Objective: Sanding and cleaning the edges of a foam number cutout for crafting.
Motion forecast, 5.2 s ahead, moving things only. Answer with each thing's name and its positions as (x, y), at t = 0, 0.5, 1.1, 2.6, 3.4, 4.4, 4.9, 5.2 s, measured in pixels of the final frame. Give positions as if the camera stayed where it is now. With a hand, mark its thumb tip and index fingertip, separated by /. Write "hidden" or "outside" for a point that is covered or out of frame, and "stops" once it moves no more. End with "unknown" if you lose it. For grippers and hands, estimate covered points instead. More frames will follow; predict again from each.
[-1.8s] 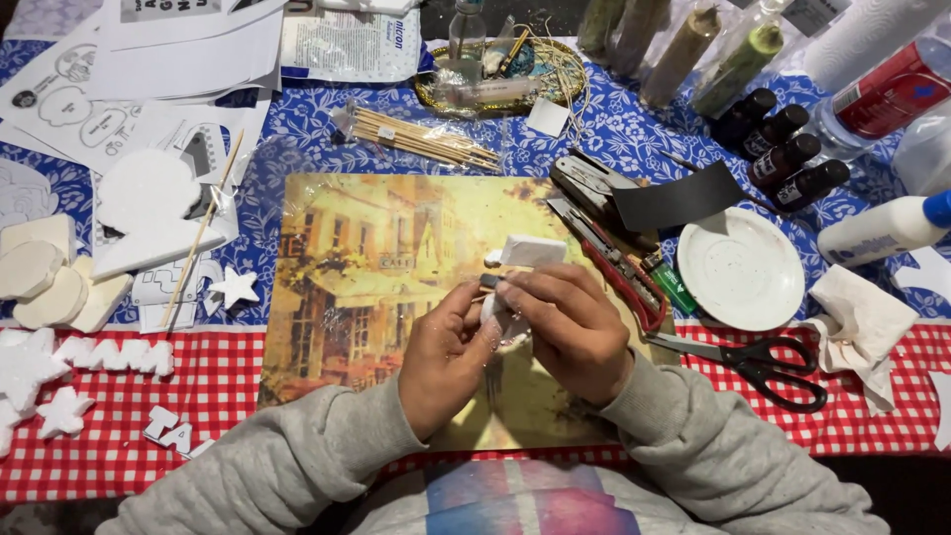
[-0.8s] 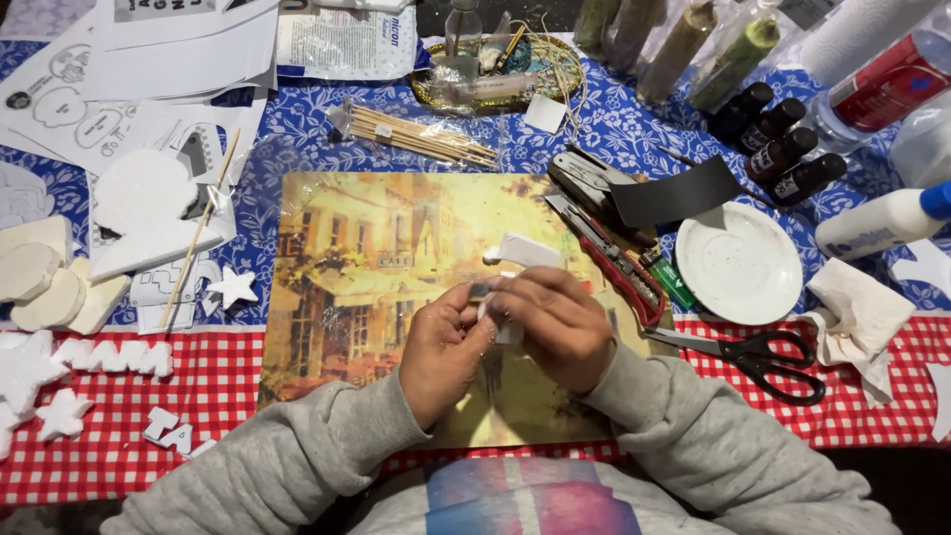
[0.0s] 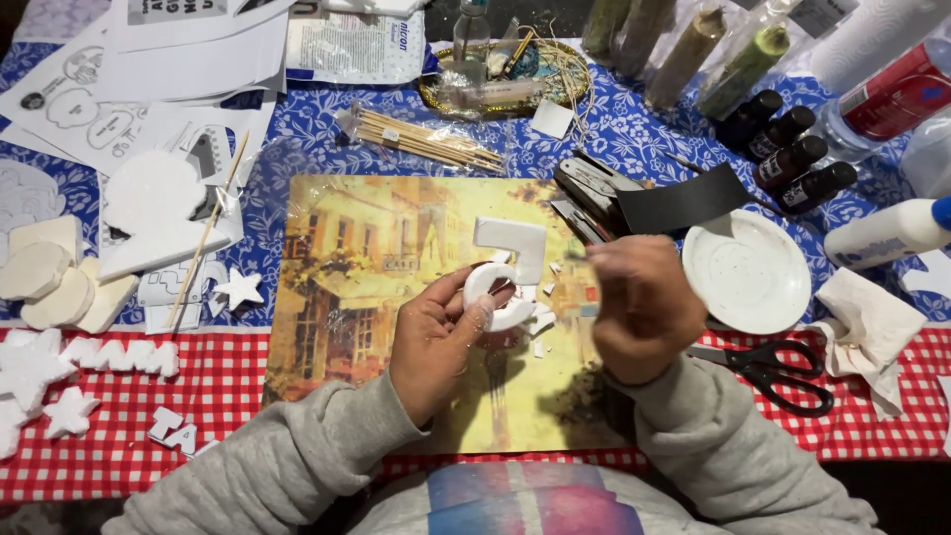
white foam number 5 cutout: (507, 273) (507, 289) (503, 280) (479, 300) (495, 296) (497, 304) stops
small folded piece of dark sandpaper: (591, 256) (551, 245) (555, 252) (502, 297) (515, 280) (509, 300) stops
left hand: (488, 304)/(492, 264) (497, 309)/(492, 280) (518, 329)/(526, 274) (522, 350)/(503, 270) (546, 356)/(543, 314) (529, 362)/(523, 269) (532, 373)/(530, 280) (529, 375)/(527, 278)
right hand: (605, 274)/(603, 264) (567, 258)/(567, 246) (572, 262)/(559, 236) (516, 305)/(513, 285) (528, 288)/(528, 265) (522, 319)/(517, 302) (536, 322)/(520, 305) (530, 328)/(517, 308)

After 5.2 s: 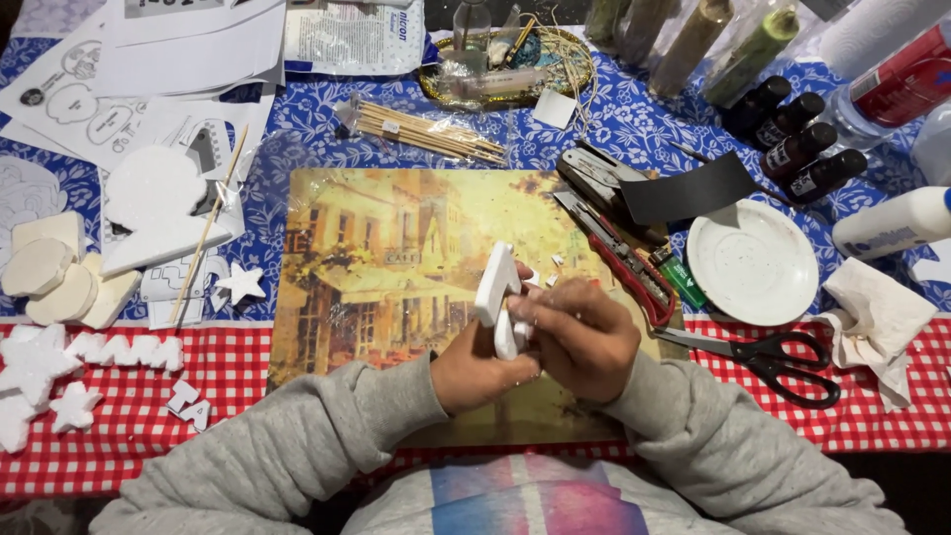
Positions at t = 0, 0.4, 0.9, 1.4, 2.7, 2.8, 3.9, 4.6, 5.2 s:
white foam number 5 cutout: (499, 300) (501, 301) (498, 302) (496, 302) (534, 293) (544, 297) (519, 294) (508, 279) (507, 281)
small folded piece of dark sandpaper: (513, 299) (514, 295) (516, 308) (508, 313) (608, 235) (595, 232) (534, 294) (525, 268) (525, 268)
left hand: (531, 368)/(528, 271) (533, 364)/(531, 272) (535, 366)/(530, 272) (537, 372)/(532, 276) (538, 315)/(545, 299) (525, 306)/(540, 295) (520, 312)/(528, 323) (519, 310)/(535, 308) (515, 306)/(533, 308)
right hand: (532, 321)/(518, 301) (537, 318)/(522, 296) (530, 325)/(520, 308) (529, 333)/(513, 323) (624, 240)/(619, 234) (608, 236)/(603, 229) (547, 300)/(554, 294) (555, 290)/(536, 269) (537, 300)/(528, 272)

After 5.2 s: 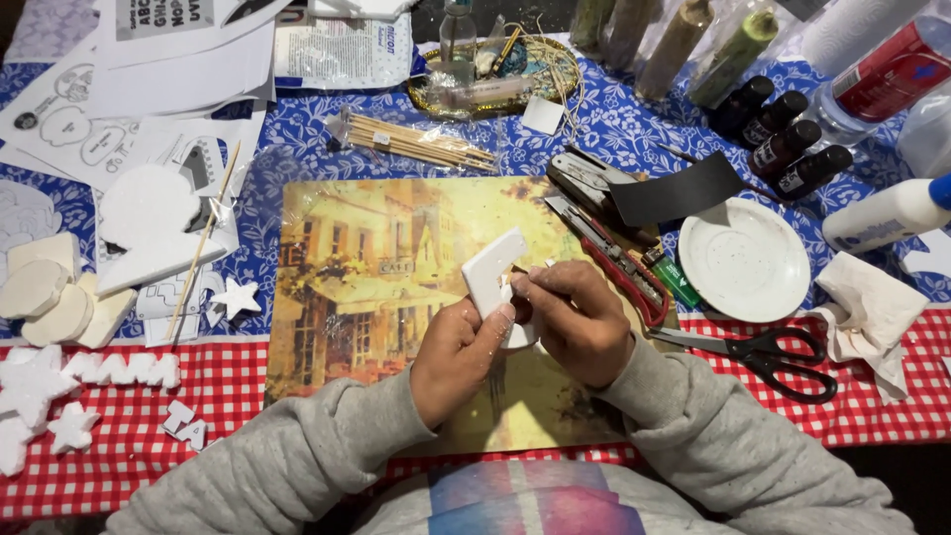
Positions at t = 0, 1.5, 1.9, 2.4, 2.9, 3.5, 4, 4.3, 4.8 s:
white foam number 5 cutout: (499, 287) (499, 285) (507, 273) (510, 274) (503, 270) (502, 272) (501, 265) stops
small folded piece of dark sandpaper: (516, 273) (511, 280) (546, 259) (527, 264) (509, 273) (507, 283) (504, 272) (513, 272) (512, 287)
left hand: (508, 311)/(527, 312) (505, 312)/(518, 312) (502, 301)/(526, 284) (506, 299)/(508, 286) (504, 299)/(500, 286) (502, 304)/(495, 299) (501, 300)/(502, 275) (498, 298)/(499, 284) (490, 293)/(496, 284)
right hand: (529, 304)/(518, 277) (515, 317)/(515, 290) (560, 266)/(560, 253) (537, 271)/(539, 273) (524, 288)/(525, 273) (517, 307)/(510, 281) (516, 303)/(509, 276) (533, 293)/(524, 272) (534, 303)/(520, 279)

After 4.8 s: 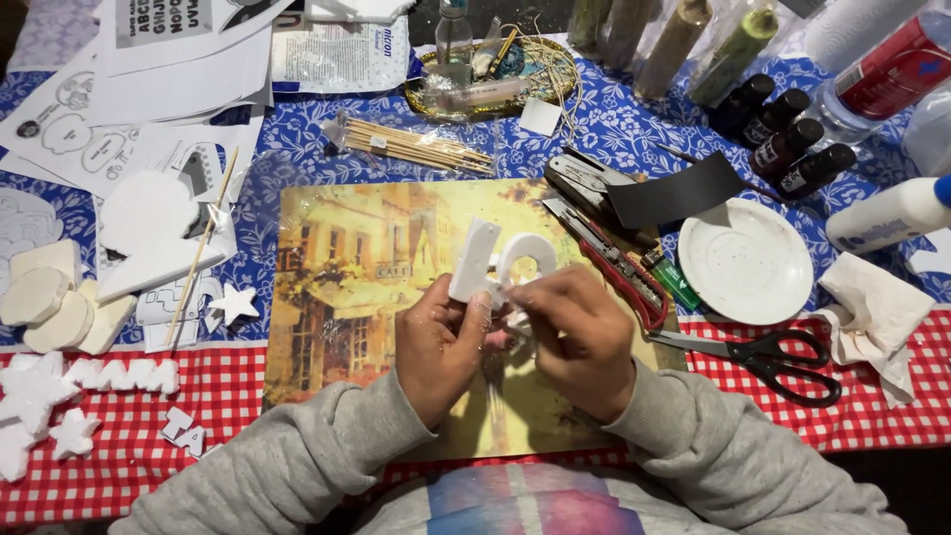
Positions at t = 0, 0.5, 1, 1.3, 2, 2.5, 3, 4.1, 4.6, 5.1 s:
white foam number 5 cutout: (499, 267) (498, 268) (494, 261) (521, 291) (505, 322) (505, 326) (510, 321) (506, 322) (509, 315) (501, 260)
small folded piece of dark sandpaper: (507, 293) (497, 291) (515, 289) (566, 246) (508, 302) (507, 306) (516, 288) (543, 265) (532, 273) (570, 241)
left hand: (485, 297)/(492, 289) (488, 302)/(493, 297) (478, 292)/(487, 282) (472, 279)/(504, 277) (474, 276)/(485, 296) (477, 282)/(482, 300) (469, 274)/(478, 299) (462, 274)/(481, 302) (463, 276)/(475, 304) (480, 284)/(472, 274)
right hand: (529, 308)/(514, 285) (518, 327)/(498, 287) (534, 315)/(522, 285) (581, 261)/(573, 239) (521, 307)/(522, 286) (516, 303)/(525, 288) (530, 285)/(538, 279) (558, 266)/(565, 267) (544, 269)/(552, 269) (588, 252)/(591, 233)

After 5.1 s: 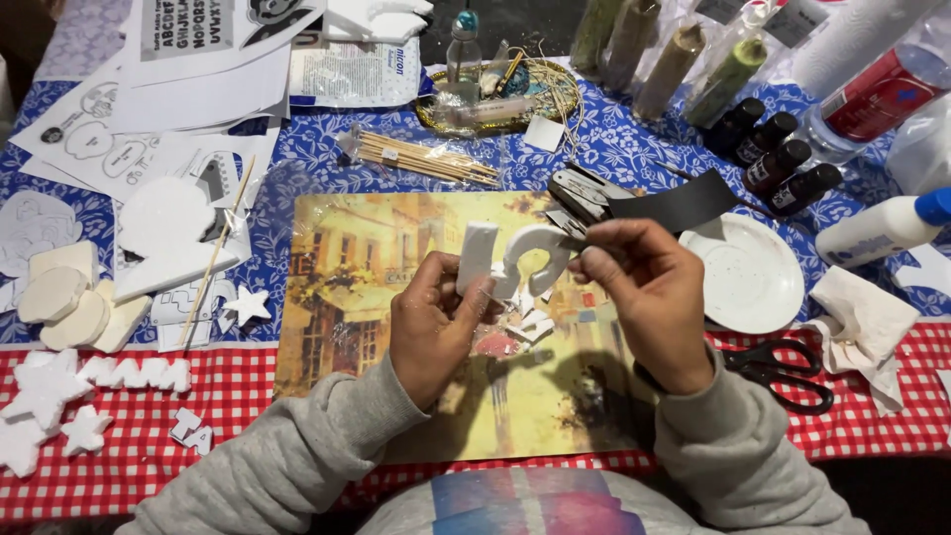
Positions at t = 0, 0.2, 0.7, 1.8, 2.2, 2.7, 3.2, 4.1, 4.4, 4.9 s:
white foam number 5 cutout: (508, 262) (511, 263) (502, 266) (481, 250) (481, 253) (484, 252) (499, 258) stops
small folded piece of dark sandpaper: (574, 244) (537, 263) (492, 282) (500, 309) (498, 304) (483, 303) (496, 278) (507, 279) (492, 290) (517, 275)
left hand: (488, 284)/(480, 275) (504, 298)/(492, 283) (501, 312)/(472, 301) (482, 289)/(454, 286) (482, 292)/(456, 288) (482, 295)/(455, 286) (493, 302)/(493, 265) (495, 305)/(495, 274) stops
right hand: (591, 255)/(594, 237) (550, 283)/(555, 261) (505, 315)/(504, 285) (513, 330)/(521, 319) (510, 321)/(511, 315) (510, 328)/(496, 298) (524, 311)/(503, 284) (528, 299)/(525, 277) (512, 316)/(509, 291) (542, 293)/(536, 267)

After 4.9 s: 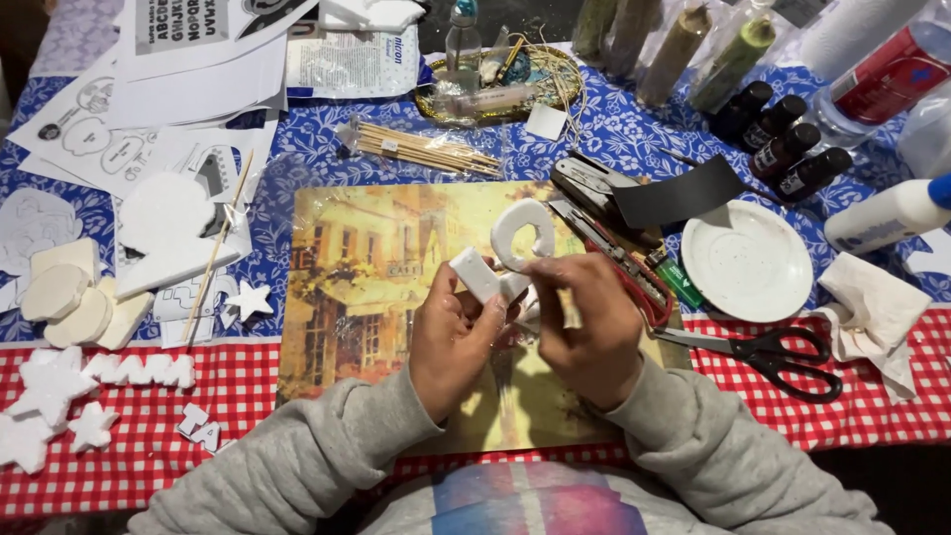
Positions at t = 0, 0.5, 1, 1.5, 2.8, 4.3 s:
white foam number 5 cutout: (502, 257) (497, 251) (505, 255) (498, 254) (520, 317) (521, 315)
small folded piece of dark sandpaper: (520, 269) (498, 264) (504, 284) (533, 279) (513, 285) (503, 284)
left hand: (501, 299)/(492, 270) (493, 293)/(471, 271) (495, 296)/(480, 267) (485, 290)/(472, 256) (481, 272)/(493, 289) (478, 273)/(486, 292)
right hand: (546, 286)/(540, 261) (543, 288)/(522, 260) (531, 312)/(518, 278) (572, 291)/(544, 270) (526, 296)/(519, 274) (521, 280)/(522, 271)

